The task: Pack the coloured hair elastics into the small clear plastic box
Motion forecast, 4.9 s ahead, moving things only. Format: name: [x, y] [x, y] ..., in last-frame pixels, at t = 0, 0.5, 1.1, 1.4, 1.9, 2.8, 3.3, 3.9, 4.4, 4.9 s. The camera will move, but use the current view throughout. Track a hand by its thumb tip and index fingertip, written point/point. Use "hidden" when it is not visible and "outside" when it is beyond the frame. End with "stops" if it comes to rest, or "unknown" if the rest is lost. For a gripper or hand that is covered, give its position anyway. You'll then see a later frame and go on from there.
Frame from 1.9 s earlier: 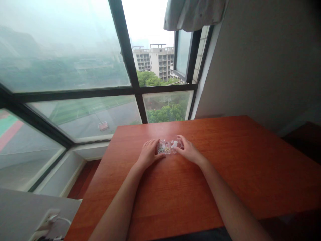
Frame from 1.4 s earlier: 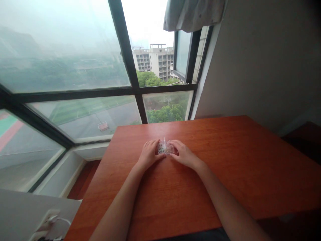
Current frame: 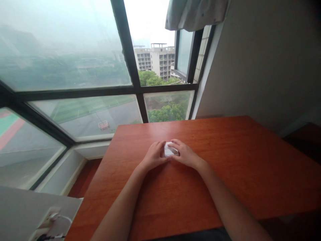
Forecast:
small clear plastic box: [170, 151] [171, 150] [170, 147] [172, 146] [200, 136] stops
clear plastic box lid: [170, 148] [171, 148] [170, 145] [172, 144] [199, 134] stops
left hand: [170, 158]/[168, 143] [170, 157]/[168, 143] [168, 153]/[165, 141] [167, 151]/[166, 142] [166, 153]/[167, 148] [166, 157]/[170, 146] stops
right hand: [171, 156]/[167, 146] [173, 158]/[168, 144] [168, 155]/[174, 142] [170, 152]/[177, 143] [195, 140]/[205, 137] [167, 155]/[164, 144] [168, 153]/[167, 143] [168, 154]/[166, 149] stops

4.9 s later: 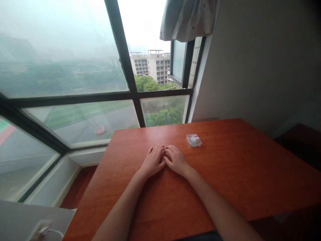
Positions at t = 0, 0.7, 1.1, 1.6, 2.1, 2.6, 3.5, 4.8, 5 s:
small clear plastic box: [194, 141] [194, 141] [194, 141] [194, 141] [193, 141] [169, 153] [168, 155] [136, 146] [136, 147]
clear plastic box lid: [194, 139] [194, 139] [194, 139] [194, 139] [193, 139] [169, 151] [169, 153] [172, 150] [172, 150]
left hand: [164, 161]/[167, 151] [164, 161]/[167, 153] [163, 161]/[167, 152] [164, 160]/[167, 155] [166, 162]/[167, 156] [166, 163]/[166, 147] [168, 163]/[168, 148] [137, 153]/[138, 138] [137, 154]/[140, 139]
right hand: [166, 158]/[163, 153] [165, 158]/[163, 154] [165, 158]/[163, 154] [166, 158]/[163, 154] [191, 142]/[192, 136] [168, 160]/[168, 144] [165, 161]/[166, 147] [169, 153]/[169, 144] [169, 153]/[169, 144]

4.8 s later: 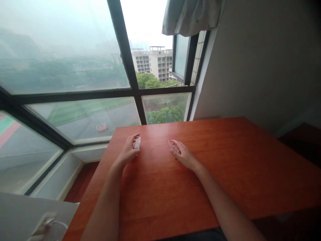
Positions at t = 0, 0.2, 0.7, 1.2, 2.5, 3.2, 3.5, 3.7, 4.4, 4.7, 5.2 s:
small clear plastic box: [137, 143] [137, 144] [138, 141] [154, 145] [147, 138] [143, 137] stops
clear plastic box lid: [174, 147] [173, 147] [174, 147] [175, 149] [157, 142] [154, 141] stops
left hand: [138, 150]/[140, 135] [138, 151]/[142, 137] [139, 149]/[141, 135] [158, 151]/[154, 137] [145, 152]/[148, 151] [139, 146]/[141, 144] [141, 150]/[144, 151] [139, 147]/[142, 148] [170, 159]/[173, 155] stops
right hand: [171, 150]/[170, 141] [171, 151]/[170, 142] [172, 149]/[170, 142] [180, 142]/[178, 149] [164, 146]/[162, 141] [158, 141]/[157, 139] [161, 144]/[159, 139] [166, 146]/[164, 140] [172, 153]/[170, 153] stops

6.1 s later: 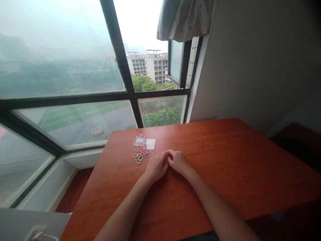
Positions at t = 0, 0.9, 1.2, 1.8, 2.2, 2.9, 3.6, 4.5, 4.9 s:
left hand: [165, 162]/[170, 158] [165, 162]/[170, 158] [165, 161]/[170, 158] [165, 161]/[169, 158] [165, 162]/[170, 158] [166, 161]/[170, 158] [165, 162]/[170, 158] [160, 157]/[165, 155] [138, 148]/[138, 142]

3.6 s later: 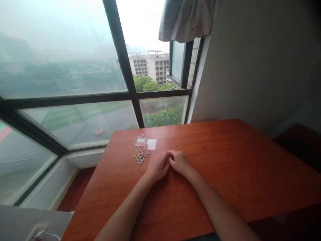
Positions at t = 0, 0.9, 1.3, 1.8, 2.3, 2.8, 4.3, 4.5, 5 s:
small clear plastic box: [141, 141] [141, 141] [142, 141] [156, 145] [168, 147] stops
clear plastic box lid: [151, 144] [151, 144] [151, 144] [166, 147] [178, 143] stops
bunch of coloured hair elastics: [142, 155] [142, 155] [142, 155] [157, 156] [142, 158] [153, 159] [160, 166] [164, 166] [166, 168]
left hand: [167, 162]/[171, 158] [161, 157]/[166, 155] [140, 148]/[140, 142] [155, 153]/[156, 148] [168, 160]/[170, 150] [142, 154]/[143, 151] [149, 174]/[152, 167] [156, 171]/[159, 170] [160, 155]/[163, 147]
right hand: [170, 157]/[168, 157] [169, 157]/[166, 155] [168, 157]/[166, 155] [173, 152]/[171, 150] [184, 146]/[183, 146] [172, 152]/[171, 151] [170, 159]/[169, 159] [170, 158]/[167, 157] [174, 151]/[170, 149]

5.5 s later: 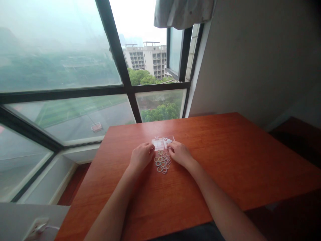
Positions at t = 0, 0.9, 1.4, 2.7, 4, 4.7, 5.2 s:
bunch of coloured hair elastics: [162, 162] [165, 159] [165, 160] [162, 163] [164, 163] [164, 163] [170, 162]
left hand: [153, 150]/[153, 152] [162, 159]/[161, 158] [162, 159]/[163, 158] [158, 168]/[160, 166] [154, 159]/[153, 163] [155, 159]/[156, 162] [169, 164]/[170, 164]
right hand: [170, 149]/[167, 149] [169, 157]/[167, 155] [169, 154]/[166, 151] [169, 165]/[167, 164] [175, 157]/[173, 158] [173, 158]/[171, 159] [177, 156]/[174, 157]

